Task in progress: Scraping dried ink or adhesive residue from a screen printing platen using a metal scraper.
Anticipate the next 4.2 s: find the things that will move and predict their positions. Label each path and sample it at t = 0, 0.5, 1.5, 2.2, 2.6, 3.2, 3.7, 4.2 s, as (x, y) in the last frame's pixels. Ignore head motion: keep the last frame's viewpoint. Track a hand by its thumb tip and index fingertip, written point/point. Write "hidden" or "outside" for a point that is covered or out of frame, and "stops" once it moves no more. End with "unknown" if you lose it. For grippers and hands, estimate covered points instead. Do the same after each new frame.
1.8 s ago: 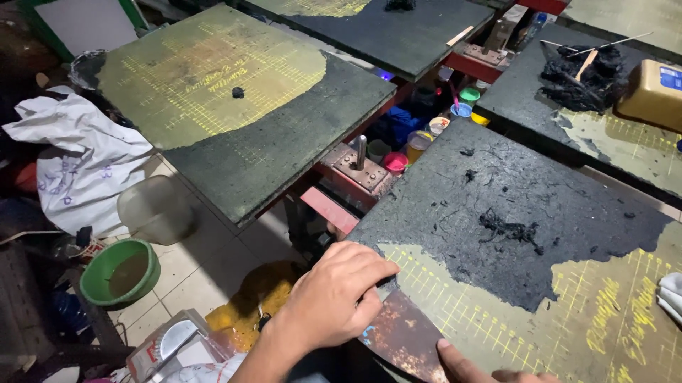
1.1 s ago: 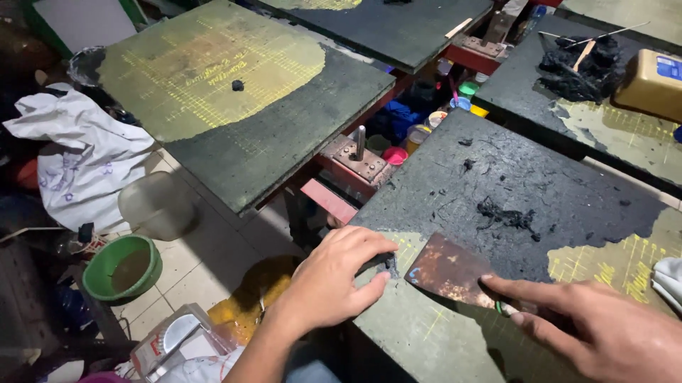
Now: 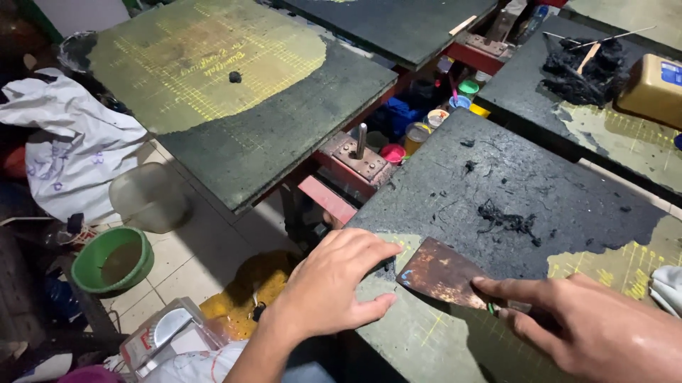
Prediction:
rusty metal scraper with green handle: (467, 285) (468, 286) (468, 288) (460, 280) (511, 277) (473, 281) (468, 281) (483, 243)
left hand: (393, 298)/(399, 253) (393, 298)/(397, 259) (377, 291)/(396, 259) (378, 289)/(395, 259) (376, 289)/(403, 257) (381, 292)/(392, 263) (378, 285)/(389, 262) (376, 270)/(385, 222)
right hand: (517, 315)/(474, 284) (514, 316)/(475, 284) (511, 321)/(471, 288) (498, 317)/(466, 285) (560, 344)/(522, 274) (502, 307)/(474, 255) (496, 305)/(468, 254) (520, 267)/(503, 238)

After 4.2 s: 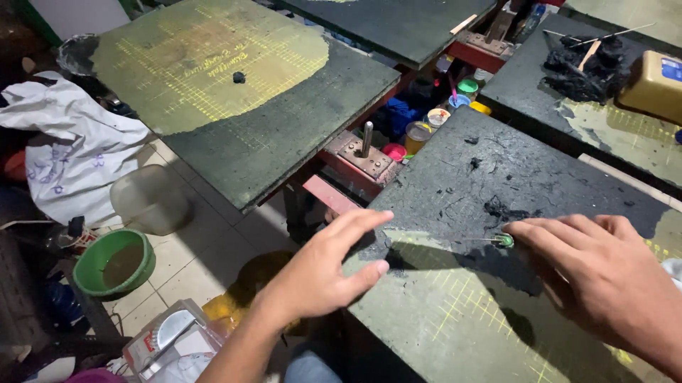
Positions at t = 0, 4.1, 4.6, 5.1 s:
left hand: (387, 267)/(394, 219) (399, 306)/(407, 296) (410, 320)/(395, 306) (394, 325)/(396, 297)

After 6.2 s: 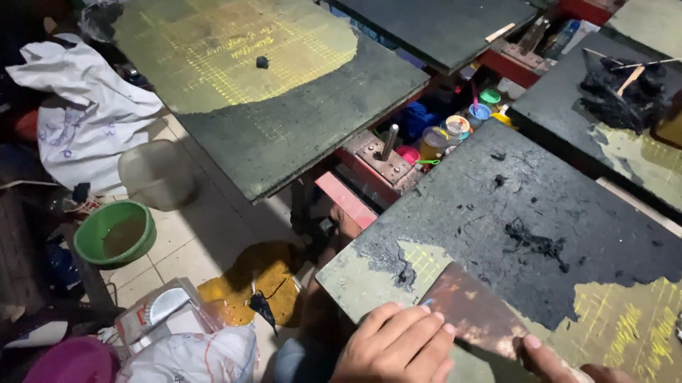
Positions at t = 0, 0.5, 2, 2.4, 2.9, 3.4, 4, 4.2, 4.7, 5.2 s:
rusty metal scraper with green handle: (501, 330) hidden (476, 300) (481, 305) (460, 314) (459, 315) (450, 314) (465, 316) (457, 312) (457, 304)
left hand: (446, 355)/(449, 330) (399, 265)/(413, 249) (395, 273)/(409, 273) (395, 274)/(407, 275) (397, 275)/(407, 277) (397, 277)/(407, 276) (398, 276)/(408, 273) (394, 267)/(413, 253) (385, 277)/(402, 267) (374, 276)/(401, 265)

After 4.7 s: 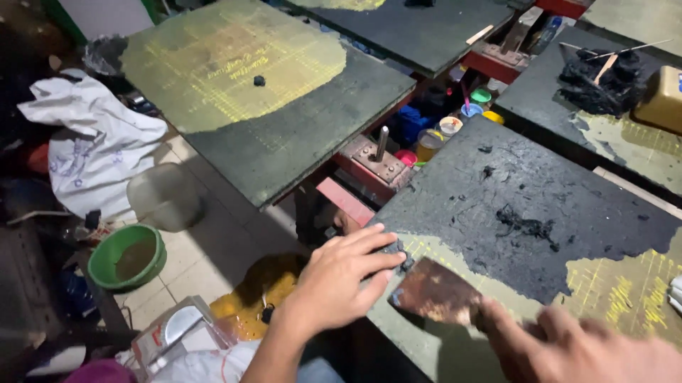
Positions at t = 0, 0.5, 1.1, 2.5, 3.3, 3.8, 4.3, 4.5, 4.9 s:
rusty metal scraper with green handle: (458, 301) (459, 294) (459, 297) (452, 294) (451, 259) (454, 191) (431, 190) (434, 195) (429, 196)
left hand: (387, 271)/(403, 262) (378, 270)/(403, 259) (382, 274)/(403, 262) (388, 286)/(402, 260) (414, 260)/(407, 275) (417, 221)/(418, 227) (378, 249)/(384, 231) (395, 218)/(403, 208) (399, 217)/(403, 216)
right hand: (483, 358)/(486, 298) (499, 348)/(493, 299) (502, 354)/(489, 301) (487, 355)/(477, 291) (511, 274)/(496, 235) (472, 132)/(455, 133) (436, 121)/(427, 138) (441, 125)/(427, 137) (433, 128)/(420, 138)

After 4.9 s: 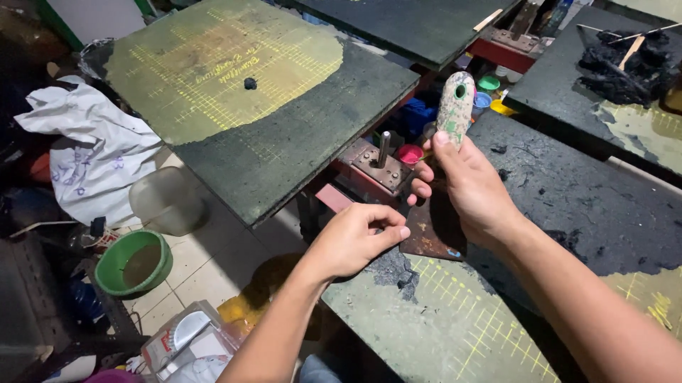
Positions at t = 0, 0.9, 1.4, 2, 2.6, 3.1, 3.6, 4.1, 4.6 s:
rusty metal scraper with green handle: (437, 209) (435, 209) (432, 213) (437, 214) (429, 214) (425, 215) (438, 207) (422, 218) (418, 222)
left hand: (404, 232)/(409, 230) (400, 235)/(405, 237) (400, 243)/(400, 246) (401, 238)/(401, 243) (394, 237)/(391, 243) (389, 240)/(385, 245) (395, 236)/(392, 240) (386, 241)/(380, 247) (381, 245)/(376, 253)
right hand: (438, 132)/(424, 143) (436, 134)/(424, 147) (433, 140)/(419, 155) (439, 131)/(424, 156) (431, 136)/(421, 159) (424, 145)/(410, 164) (448, 122)/(424, 151) (420, 143)/(408, 166) (414, 149)/(409, 176)

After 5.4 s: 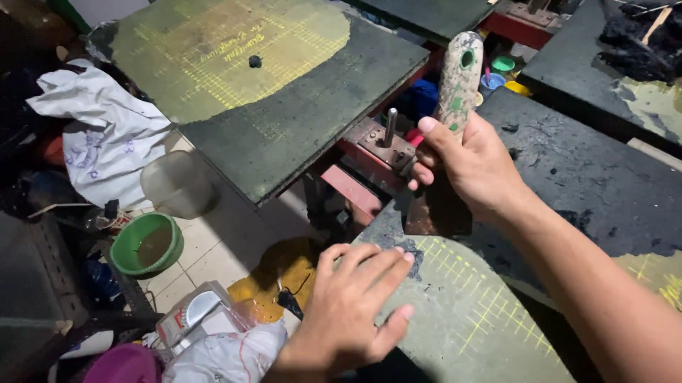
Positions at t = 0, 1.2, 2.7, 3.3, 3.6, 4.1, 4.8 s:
right hand: (420, 120)/(433, 143) (401, 134)/(422, 152) (399, 137)/(422, 154) (405, 133)/(421, 148) (419, 127)/(437, 140) (419, 137)/(441, 152) (406, 137)/(426, 155)

